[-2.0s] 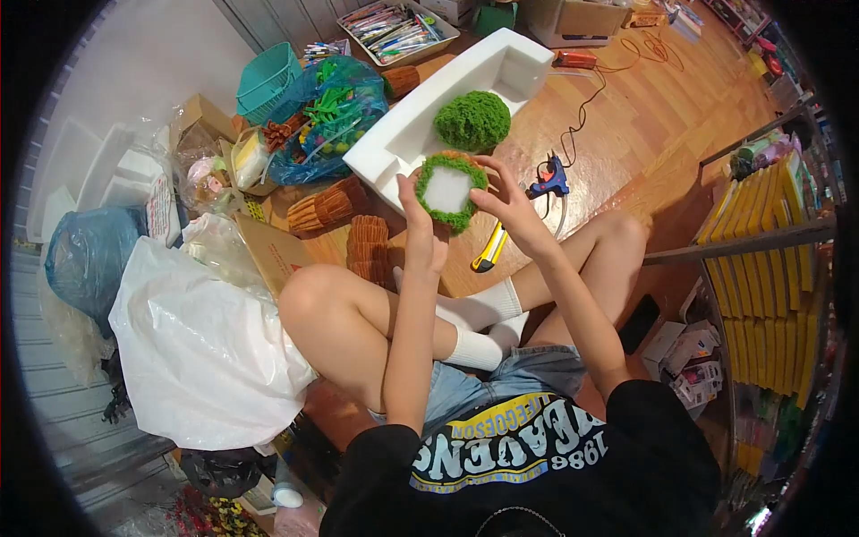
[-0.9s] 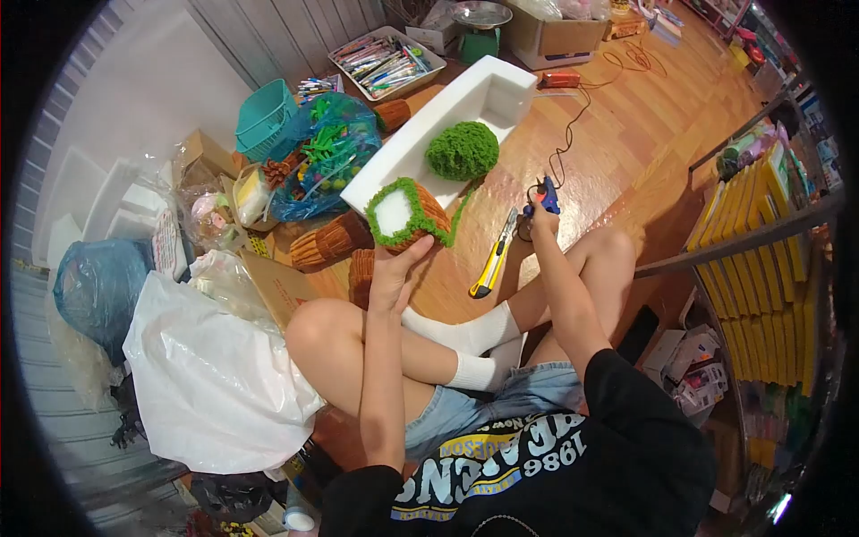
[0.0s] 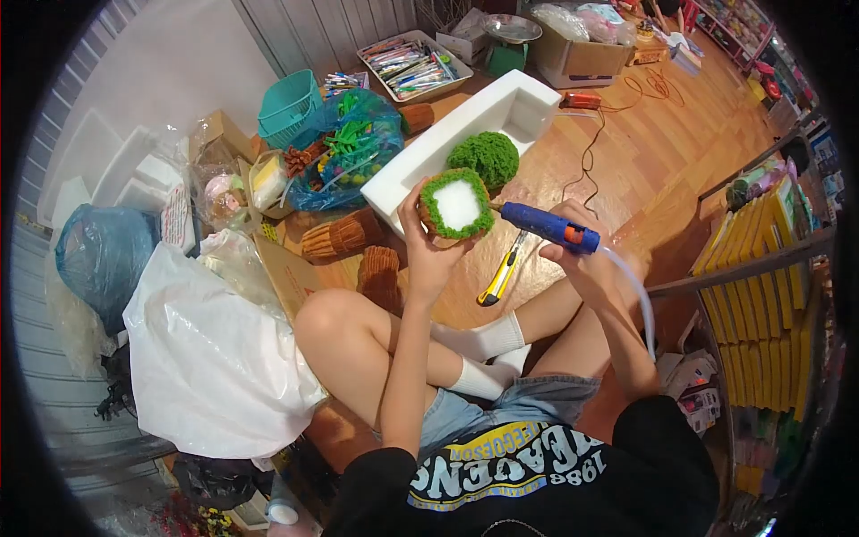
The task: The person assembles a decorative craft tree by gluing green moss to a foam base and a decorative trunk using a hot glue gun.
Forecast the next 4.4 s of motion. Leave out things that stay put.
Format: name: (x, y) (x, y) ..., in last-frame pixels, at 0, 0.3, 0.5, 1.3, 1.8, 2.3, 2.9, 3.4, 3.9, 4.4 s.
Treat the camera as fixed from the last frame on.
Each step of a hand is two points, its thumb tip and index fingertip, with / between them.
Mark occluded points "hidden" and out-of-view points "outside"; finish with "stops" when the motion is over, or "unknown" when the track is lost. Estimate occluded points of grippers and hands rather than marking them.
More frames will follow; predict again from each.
brown trunk-shaped pot with white foam and green moss rim: (454, 205) (460, 206) (462, 207) (467, 209) (469, 210) (455, 203) (453, 209) (449, 211) (465, 213) (474, 217)
blue hot glue gun: (550, 228) (541, 240) (543, 240) hidden hidden (569, 192) (542, 206) (537, 215) (545, 215) (545, 215)
left hand: (483, 238)/(428, 183) (482, 233)/(430, 181) (483, 235)/(430, 183) (486, 241)/(438, 182) (486, 241)/(442, 182) (484, 234)/(430, 190) (482, 239)/(437, 200) (479, 241)/(434, 201) (487, 243)/(438, 192) (484, 251)/(449, 189)

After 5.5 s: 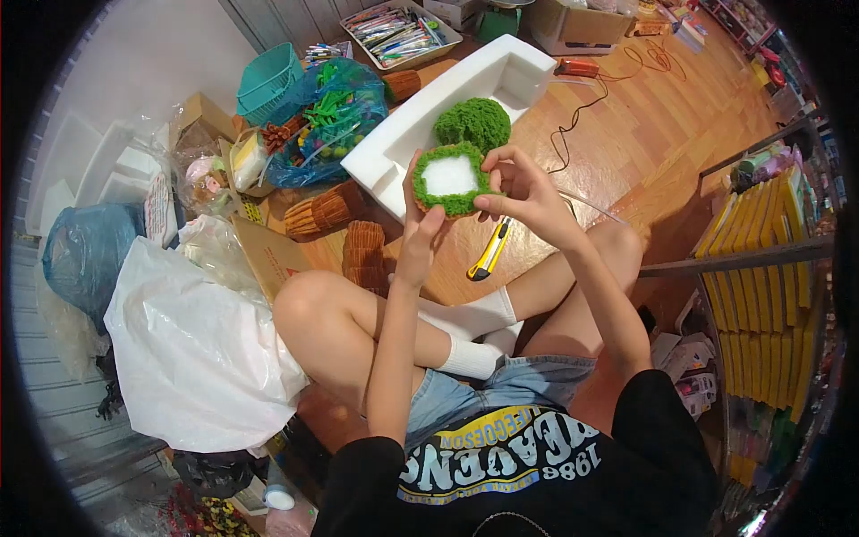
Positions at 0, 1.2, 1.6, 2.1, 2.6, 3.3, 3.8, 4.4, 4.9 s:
brown trunk-shaped pot with white foam and green moss rim: (450, 180) (453, 189) (451, 193) (460, 195) (470, 189) (453, 191) (452, 193) stops
left hand: (443, 209)/(426, 158) (453, 208)/(434, 166) (467, 214)/(437, 166) (470, 215)/(444, 167) (404, 182)/(421, 169) (434, 188)/(422, 161) (436, 188)/(427, 165) (418, 181)/(437, 164) (410, 180)/(439, 165)
right hand: (478, 204)/(484, 170) (491, 211)/(498, 174) (484, 207)/(488, 193) (482, 216)/(473, 144) (479, 205)/(472, 180) (450, 223)/(470, 176) (474, 194)/(474, 183) (474, 201)/(480, 184) (472, 201)/(483, 185)

